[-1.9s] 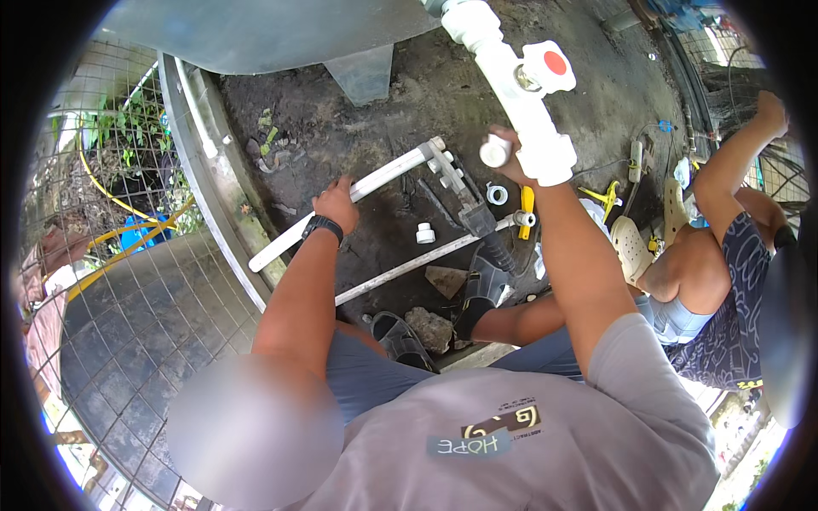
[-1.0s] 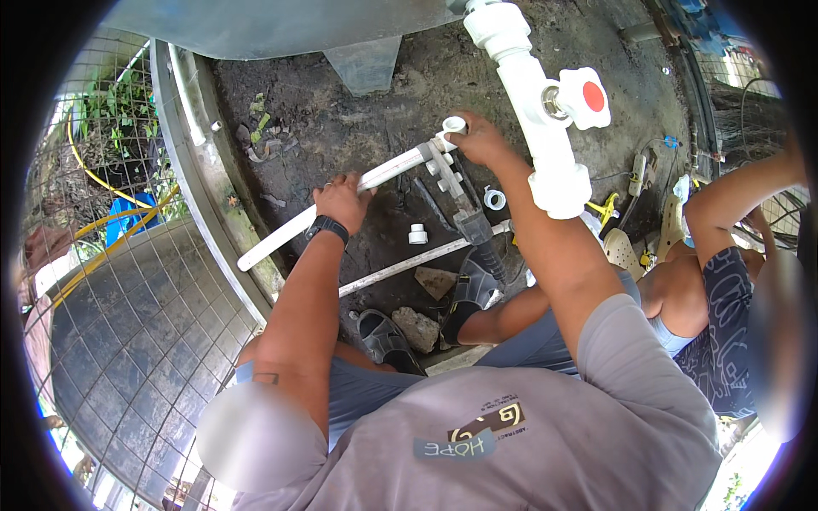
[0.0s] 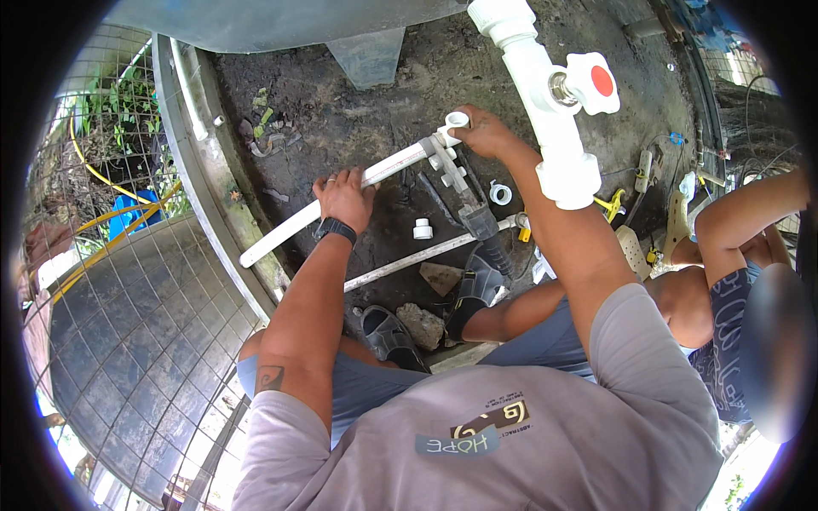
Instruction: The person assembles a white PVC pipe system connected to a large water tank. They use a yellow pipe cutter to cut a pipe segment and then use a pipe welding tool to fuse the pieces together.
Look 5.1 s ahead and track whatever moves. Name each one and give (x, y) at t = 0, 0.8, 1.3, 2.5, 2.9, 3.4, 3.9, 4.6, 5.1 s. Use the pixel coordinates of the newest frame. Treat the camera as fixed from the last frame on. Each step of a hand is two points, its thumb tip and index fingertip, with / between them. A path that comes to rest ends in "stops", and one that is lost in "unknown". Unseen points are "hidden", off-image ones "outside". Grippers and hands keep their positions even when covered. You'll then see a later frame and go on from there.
left hand: (371, 186)/(359, 170) (370, 188)/(359, 170) (373, 190)/(358, 169) (340, 208)/(328, 202) (349, 213)/(332, 200) (346, 212)/(335, 204) (339, 209)/(326, 200) (344, 214)/(336, 205) (346, 207)/(334, 200)
right hand: (450, 133)/(455, 113) (446, 130)/(449, 115) (443, 117)/(451, 109) stops

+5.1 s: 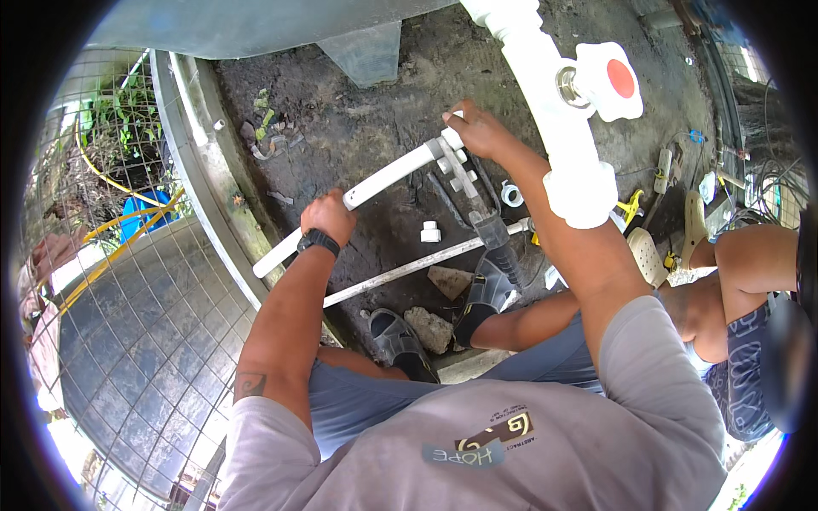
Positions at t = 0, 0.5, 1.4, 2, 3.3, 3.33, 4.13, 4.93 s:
white PVC pipe segment: (349, 201) (351, 203) (352, 210) stops
left hand: (352, 210)/(340, 202) (358, 220)/(348, 213) (364, 228)/(348, 226) (356, 214)/(349, 205) (376, 230)/(361, 225) (376, 228)/(362, 223) (378, 216)/(362, 206) (376, 211)/(361, 204)
right hand: (445, 114)/(458, 111) (444, 117)/(456, 115) (436, 124)/(447, 118) (439, 122)/(453, 117) (433, 130)/(444, 122) stops

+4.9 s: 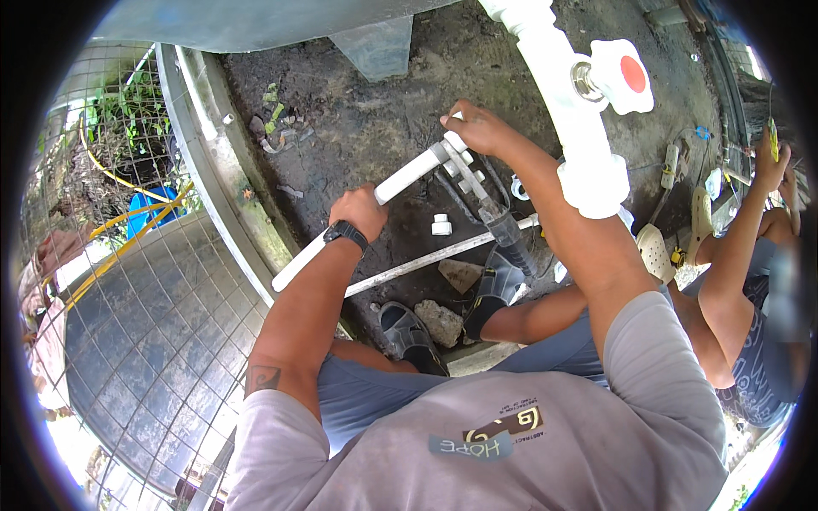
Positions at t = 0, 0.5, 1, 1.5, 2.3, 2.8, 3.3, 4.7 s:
white PVC elbow fitting: (455, 137) (455, 132) (453, 134) (455, 132) (456, 136) (457, 134) (483, 132) (496, 259)
right hand: (442, 120)/(457, 114) (444, 127)/(453, 117) (438, 124)/(458, 122) (444, 123)/(450, 128) (443, 125)/(457, 133) (447, 123)/(456, 127) (487, 115)/(482, 113) (493, 264)/(512, 216)

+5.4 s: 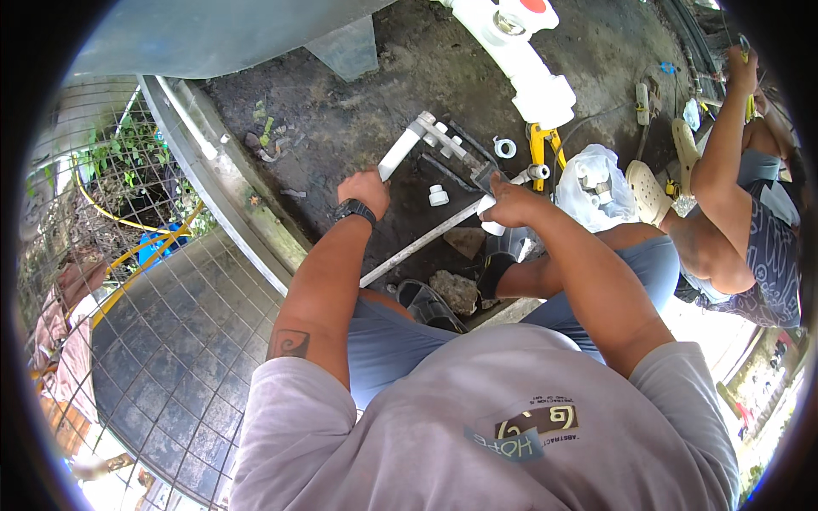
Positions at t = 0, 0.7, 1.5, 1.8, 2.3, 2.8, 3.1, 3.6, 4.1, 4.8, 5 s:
white PVC pipe segment: (371, 188) (378, 178) (381, 180) (375, 176) (353, 190) (325, 179) (329, 207) (348, 236) (357, 236) (356, 211) (352, 209)
white PVC elbow fitting: (489, 216) (478, 213) (485, 223) (486, 222) (486, 223) (438, 51) (443, 85) (458, 119) (461, 106) (460, 73) (451, 75)
left hand: (385, 184)/(372, 178) (393, 171)/(381, 164) (395, 175)/(381, 162) (395, 170)/(380, 161) (377, 173)/(363, 176) (359, 183)/(325, 171) (373, 209)/(331, 190) (397, 237)/(353, 217) (406, 230)/(358, 219) (405, 202)/(352, 192) (398, 201)/(346, 190)
right hand: (485, 217)/(499, 169) (471, 207)/(496, 173) (481, 219)/(498, 175) (486, 218)/(499, 174) (485, 215)/(488, 170) (440, 75)/outside (445, 113)/(428, 29) (458, 141)/(436, 60) (465, 119)/(447, 47) (462, 88)/(444, 21) (452, 93)/(437, 21)

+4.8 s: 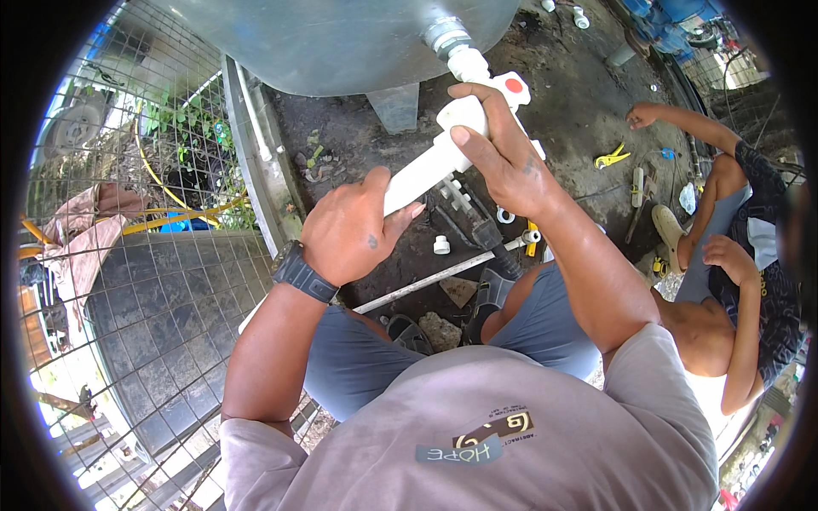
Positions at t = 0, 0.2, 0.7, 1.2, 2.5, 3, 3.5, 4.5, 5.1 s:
white PVC pipe segment: (378, 207) (376, 206) (332, 130) (364, 199) (393, 207) (395, 207) (402, 198) (410, 204) (409, 205)
white PVC elbow fitting: (460, 125) (454, 125) (284, 25) (232, 171) (298, 195) (298, 194) (305, 181) (324, 194) (321, 195)
left hand: (413, 208)/(379, 194) (409, 208)/(375, 193) (370, 112)/(347, 118) (176, 171)/(216, 135) (267, 173)/(293, 177) (271, 174)/(295, 178) (305, 182)/(309, 166) (329, 190)/(332, 186) (327, 183)/(333, 196)
right hand: (457, 131)/(459, 94) (450, 132)/(455, 93) (390, 230)/(388, 148) (397, 225)/(416, 216) (441, 230)/(448, 212) (440, 231)/(447, 212) (445, 225)/(452, 205) (452, 228)/(460, 210) (448, 231)/(458, 215)

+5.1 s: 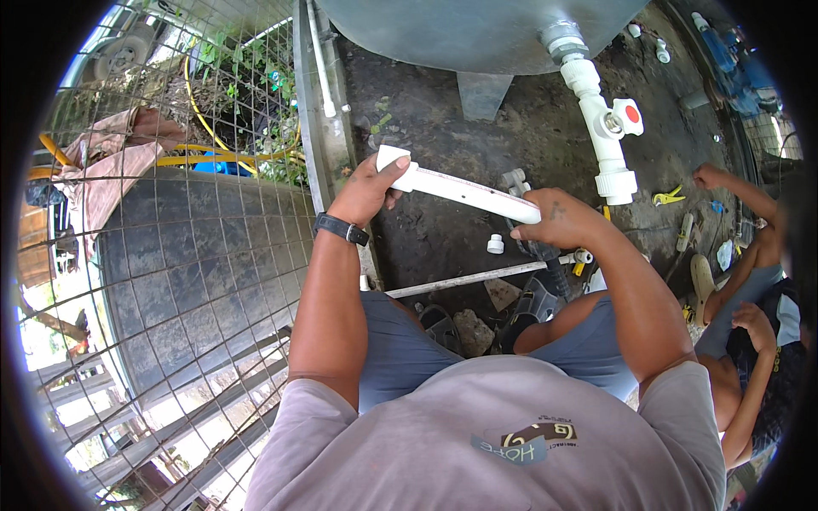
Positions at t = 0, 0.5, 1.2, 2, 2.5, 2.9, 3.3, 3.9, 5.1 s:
right hand: (520, 236)/(530, 221) (516, 239)/(528, 224) (511, 241)/(523, 225) (510, 242)/(521, 227) (510, 242)/(522, 228) (511, 240)/(521, 225) (514, 240)/(525, 225) (518, 241)/(527, 224) (513, 229)/(520, 207)

